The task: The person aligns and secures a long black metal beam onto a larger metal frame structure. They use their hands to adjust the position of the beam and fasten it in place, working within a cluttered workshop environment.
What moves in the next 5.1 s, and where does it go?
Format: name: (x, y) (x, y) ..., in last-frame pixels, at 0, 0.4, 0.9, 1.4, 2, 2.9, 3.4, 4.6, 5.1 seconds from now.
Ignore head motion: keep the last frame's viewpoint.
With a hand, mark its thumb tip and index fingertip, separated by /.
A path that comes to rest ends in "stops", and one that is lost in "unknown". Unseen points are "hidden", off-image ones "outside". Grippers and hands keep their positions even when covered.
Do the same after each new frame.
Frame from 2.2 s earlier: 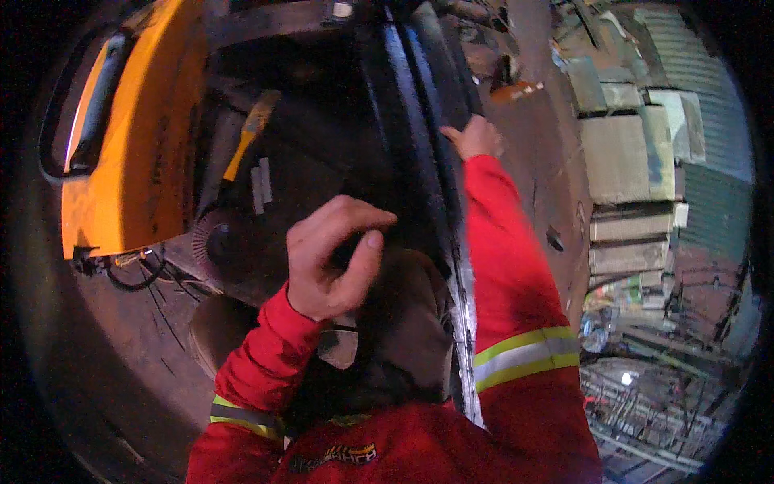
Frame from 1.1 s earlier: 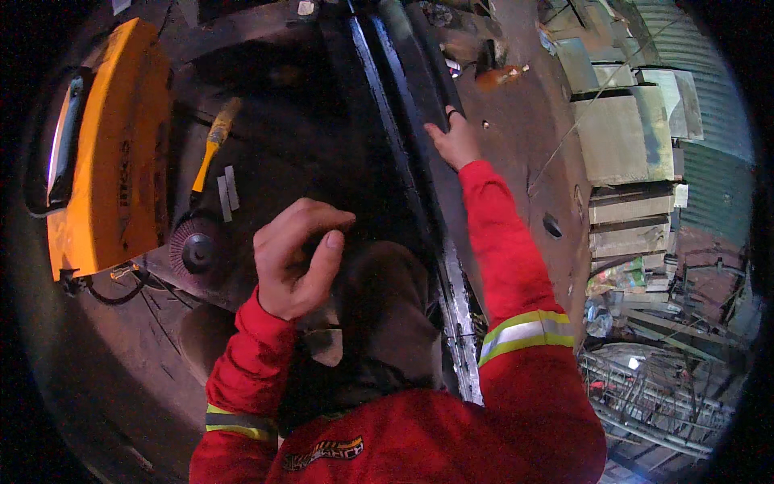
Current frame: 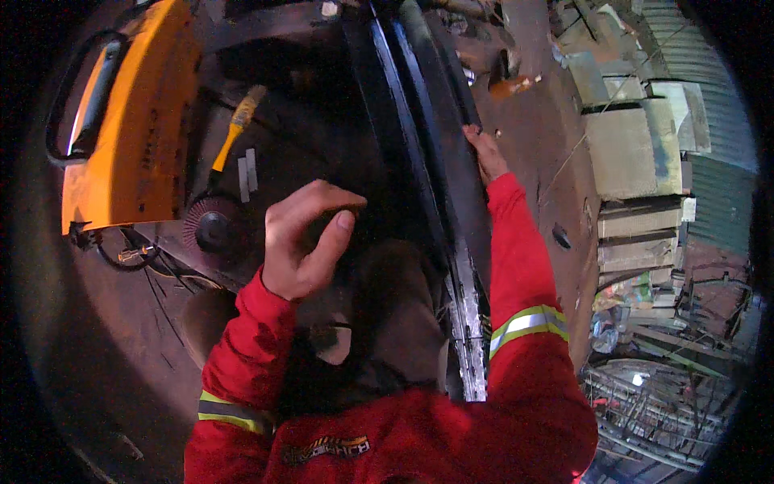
long black metal beam: (464, 163) (463, 163) (453, 163) (458, 177) (453, 173) (469, 220) (470, 225) (462, 201) (459, 197)
left hand: (345, 219)/(355, 205) (368, 214)/(377, 204) (351, 211)/(363, 201) (351, 219)/(360, 207) (364, 202)/(375, 195) (461, 179)/(467, 162) (463, 176)/(472, 165) (437, 100)/(448, 100) (457, 94)/(465, 50)
right hand: (464, 129)/(463, 133) (450, 136)/(466, 125) (444, 137)/(468, 132) (450, 144)/(454, 135) (442, 149)/(468, 133) (465, 186)/(460, 196) (459, 192)/(456, 188) (461, 192)/(475, 193) (457, 193)/(468, 196)

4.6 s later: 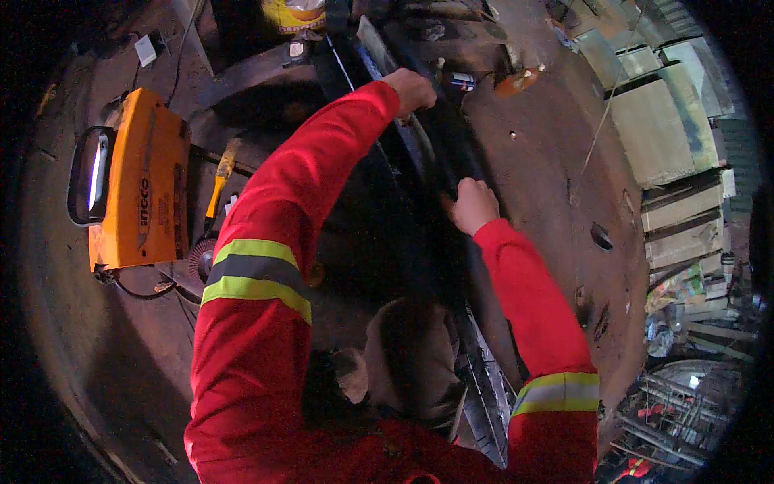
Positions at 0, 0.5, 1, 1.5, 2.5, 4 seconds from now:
long black metal beam: (450, 206) (444, 203) (440, 206) (455, 218) (465, 243) (466, 250)
left hand: (408, 105)/(421, 103) (416, 95)/(412, 47) (374, 33)/(342, 6) (445, 109)/(452, 82) (455, 195)/(453, 189) (467, 219)/(462, 203)
right hand: (445, 197)/(462, 195) (440, 198)/(454, 200) (446, 194)/(443, 198) (450, 203)/(458, 202) (468, 222)/(470, 233) (471, 237)/(479, 248)

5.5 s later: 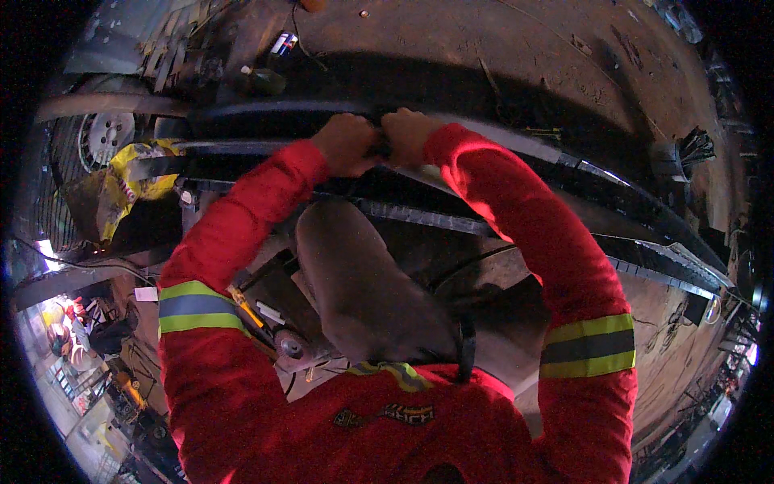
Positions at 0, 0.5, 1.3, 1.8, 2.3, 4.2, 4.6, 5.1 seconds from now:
long black metal beam: (399, 162) (400, 159) (446, 162) (450, 156) (456, 156) (429, 150) (434, 153) (468, 168)
left hand: (375, 161)/(377, 146) (381, 162)/(384, 135) (427, 148)/(414, 140) (411, 141)/(411, 124) (424, 140)/(422, 128) (402, 149)/(404, 125) (417, 154)/(415, 121) (456, 156)/(428, 141)
right hand: (386, 162)/(392, 143) (392, 155)/(393, 144) (436, 151)/(445, 138) (436, 140)/(451, 130) (446, 152)/(467, 145) (431, 144)/(428, 138) (436, 150)/(439, 132) (475, 165)/(485, 153)

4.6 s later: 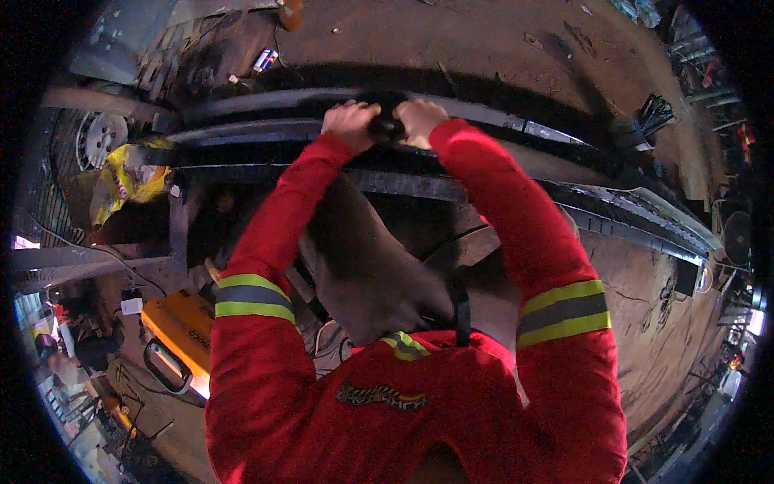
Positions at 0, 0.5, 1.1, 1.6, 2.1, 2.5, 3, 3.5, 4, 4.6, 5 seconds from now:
long black metal beam: (397, 136) (427, 144) (422, 139) (428, 140) (450, 141) (452, 148) (446, 147) (446, 144) (442, 141) (465, 142) (467, 149)
left hand: (381, 136)/(378, 108) (415, 132)/(390, 124) (412, 141)/(404, 127) (414, 143)/(413, 127) (438, 134)/(422, 129) (440, 136)/(419, 124) (436, 138)/(436, 125) (440, 141)/(445, 124) (434, 143)/(440, 118) (462, 130)/(451, 125) (464, 143)/(453, 130)
right hand: (398, 132)/(400, 118) (432, 138)/(443, 131) (423, 140)/(421, 121) (438, 141)/(425, 125) (448, 135)/(458, 129) (449, 145)/(457, 132) (446, 138)/(447, 123) (450, 135)/(449, 124) (455, 142)/(450, 131) (470, 135)/(482, 133) (471, 143)/(471, 135)

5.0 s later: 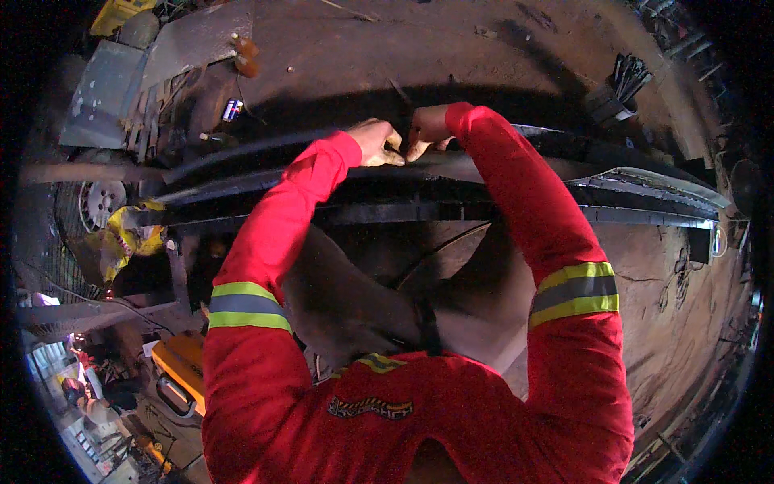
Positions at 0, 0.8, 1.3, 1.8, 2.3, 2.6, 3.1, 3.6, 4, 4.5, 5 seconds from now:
long black metal beam: (409, 167) (412, 158) (415, 157) (427, 167) (426, 163) (428, 158) (427, 158) (429, 157) (453, 165) (446, 159) (437, 155)
left hand: (402, 162)/(390, 151) (403, 169)/(399, 153) (404, 166)/(402, 147) (420, 158)/(416, 152) (411, 159)/(417, 152) (419, 160)/(423, 147) (417, 164)/(418, 143) (424, 162)/(421, 141) (447, 155)/(430, 151) (444, 161)/(441, 149) (430, 162)/(430, 151)
right hand: (409, 160)/(414, 151) (422, 160)/(412, 151) (419, 160)/(423, 149) (431, 165)/(426, 146) (434, 161)/(422, 149) (431, 159)/(427, 146) (438, 161)/(431, 154) (438, 158)/(439, 147) (456, 158)/(461, 150) (458, 158)/(448, 141) (450, 154)/(445, 146)

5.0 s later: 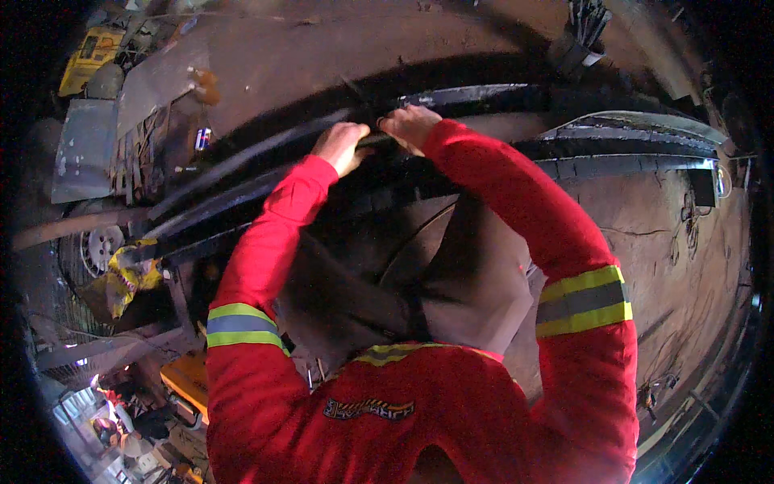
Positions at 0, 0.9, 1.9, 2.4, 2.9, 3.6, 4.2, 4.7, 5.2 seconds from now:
long black metal beam: (382, 140) (414, 141) (411, 144) (414, 135) (409, 130) (372, 142) (388, 141) (421, 132) (422, 135)
left hand: (375, 148)/(372, 137) (405, 134)/(391, 131) (406, 138)/(393, 133) (410, 141)/(404, 128) (404, 138)/(403, 126) (341, 153)/(331, 144) (378, 144)/(367, 141) (410, 134)/(395, 133) (411, 132)/(400, 132)
right hand: (395, 136)/(390, 129) (426, 144)/(422, 119) (421, 141)/(426, 127) (420, 141)/(408, 124) (423, 127)/(418, 125) (418, 135)/(411, 119) (399, 143)/(398, 131) (433, 130)/(440, 124) (429, 129)/(438, 120)

